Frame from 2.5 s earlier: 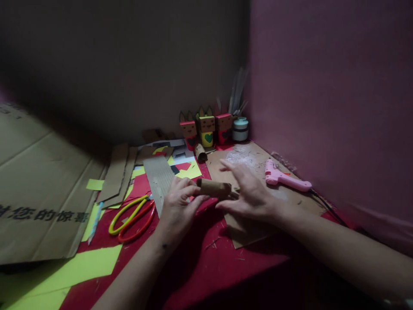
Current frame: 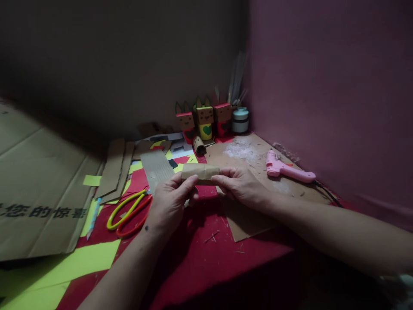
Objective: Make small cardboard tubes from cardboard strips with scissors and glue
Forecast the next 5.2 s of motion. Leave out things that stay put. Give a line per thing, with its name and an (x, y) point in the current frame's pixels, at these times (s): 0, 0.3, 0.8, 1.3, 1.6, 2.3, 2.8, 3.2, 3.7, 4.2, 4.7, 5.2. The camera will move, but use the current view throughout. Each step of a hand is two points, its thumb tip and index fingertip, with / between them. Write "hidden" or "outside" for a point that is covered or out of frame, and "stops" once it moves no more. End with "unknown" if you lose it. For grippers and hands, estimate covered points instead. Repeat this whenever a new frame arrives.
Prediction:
cardboard tube with black print: (201, 175) (202, 174) (199, 178) (199, 178) (199, 178) (202, 175) (208, 175) (209, 174) (208, 174) (206, 178) (211, 179) (216, 186)
left hand: (199, 176)/(201, 176) (199, 175)/(203, 174) (209, 184)/(209, 179) (209, 186)/(208, 183) (208, 182)/(207, 182) (209, 183)/(206, 179) (203, 179)/(205, 177) (206, 183)/(206, 181) (187, 171)/(184, 166) (197, 183)/(201, 180) (211, 186)/(213, 176) (210, 187)/(212, 185)
right hand: (210, 177)/(211, 187) (212, 175)/(209, 184) (207, 186)/(200, 181) (208, 188)/(210, 194) (209, 185)/(210, 190) (210, 185)/(202, 174) (209, 187)/(200, 173) (211, 184)/(205, 182) (214, 173)/(210, 171) (212, 184)/(208, 179) (211, 185)/(209, 165) (212, 178)/(213, 171)

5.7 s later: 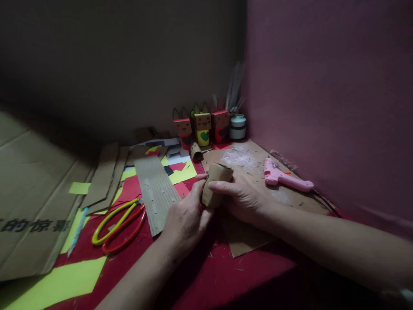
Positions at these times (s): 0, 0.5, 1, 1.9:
cardboard tube with black print: (217, 185) (214, 191) (212, 190) (211, 201)
left hand: (210, 202)/(208, 182) (211, 202)/(207, 179) (209, 202)/(206, 182) (215, 204)/(221, 211)
right hand: (208, 186)/(204, 178) (202, 210)/(207, 193) (202, 210)/(206, 193) (203, 225)/(200, 203)

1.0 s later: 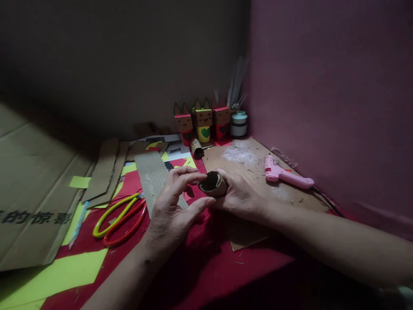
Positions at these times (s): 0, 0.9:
cardboard tube with black print: (213, 184) (212, 195)
left hand: (211, 197)/(207, 177) (217, 198)/(223, 205)
right hand: (202, 204)/(207, 188) (204, 219)/(201, 197)

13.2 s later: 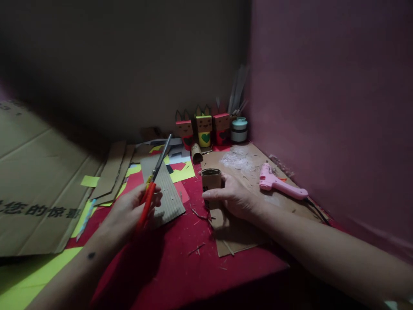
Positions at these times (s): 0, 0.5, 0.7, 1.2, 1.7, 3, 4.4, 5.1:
cardboard tube with black print: (212, 188) (212, 181) (213, 181) (207, 186) (203, 149) (208, 151) stops
scissors with yellow and red handles: (150, 183) (111, 202) (108, 206) (101, 217) stops
wide corrugated cardboard strip: (164, 189) (164, 189) (164, 189) (164, 189) (164, 189) (162, 189) (168, 168) (175, 158)
left hand: (160, 200)/(158, 196) (120, 205)/(100, 227) unknown
right hand: (202, 197)/(203, 182) (210, 172)/(207, 174) (211, 169)/(210, 173) (199, 195)/(202, 166) (208, 183)/(212, 173) (197, 215)/(188, 192) (188, 191)/(183, 191) (188, 193)/(182, 184)

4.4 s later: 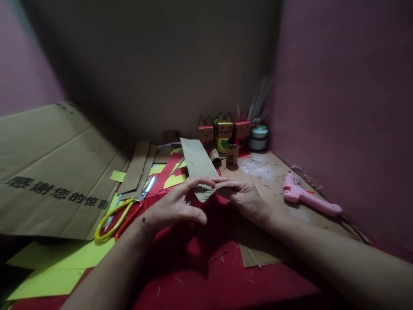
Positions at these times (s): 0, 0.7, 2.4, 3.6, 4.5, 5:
wide corrugated cardboard strip: (200, 168) (213, 157) (238, 157) (234, 160) (214, 169) (219, 171)
left hand: (210, 218)/(218, 189) (211, 192)/(211, 191) (211, 191)/(211, 198) (206, 187)/(205, 188) (206, 201)/(203, 197) (204, 203)/(203, 198)
right hand: (216, 192)/(211, 191) (216, 195)/(211, 185) (215, 193)/(205, 195) (217, 194)/(209, 197) (223, 192)/(226, 176) (221, 197)/(220, 197)

